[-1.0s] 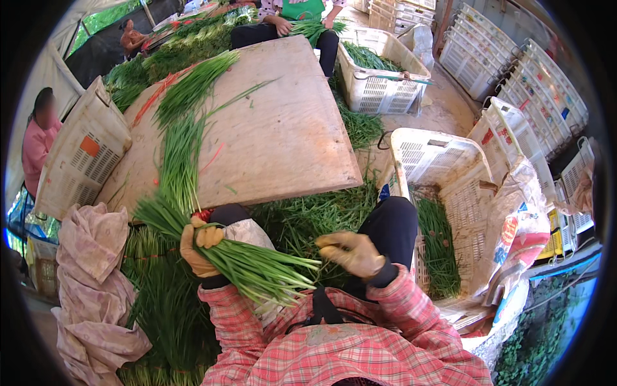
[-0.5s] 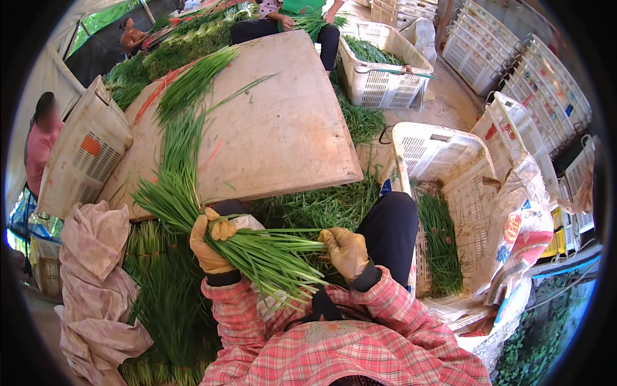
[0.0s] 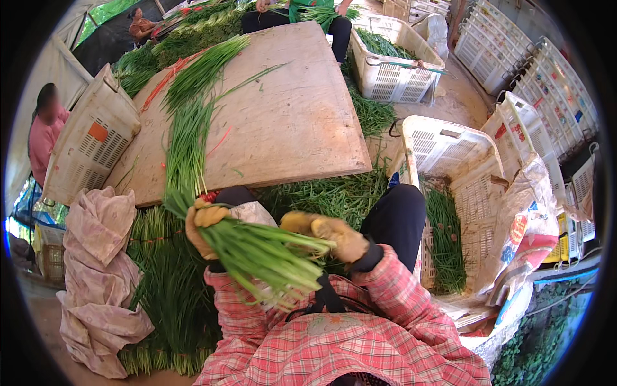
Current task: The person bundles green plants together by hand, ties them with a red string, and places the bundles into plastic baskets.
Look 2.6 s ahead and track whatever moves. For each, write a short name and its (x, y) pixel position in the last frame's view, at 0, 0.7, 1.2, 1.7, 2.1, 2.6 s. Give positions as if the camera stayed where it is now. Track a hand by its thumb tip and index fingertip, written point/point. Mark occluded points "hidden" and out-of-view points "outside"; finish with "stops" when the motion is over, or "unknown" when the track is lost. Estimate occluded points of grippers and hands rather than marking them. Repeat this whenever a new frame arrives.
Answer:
bunch of green chives: (246, 245) (238, 230) (247, 224) (253, 230) (233, 238) (225, 247)
left hand: (189, 207)/(194, 209) (205, 205)/(215, 202) (237, 207)/(252, 209) (236, 204)/(247, 208) (182, 212)/(188, 211) (176, 214)/(182, 215)
right hand: (312, 226)/(288, 224) (293, 248)/(296, 229) (282, 229)/(285, 217) (284, 226)/(284, 218) (393, 194)/(381, 197) (352, 208)/(359, 200)

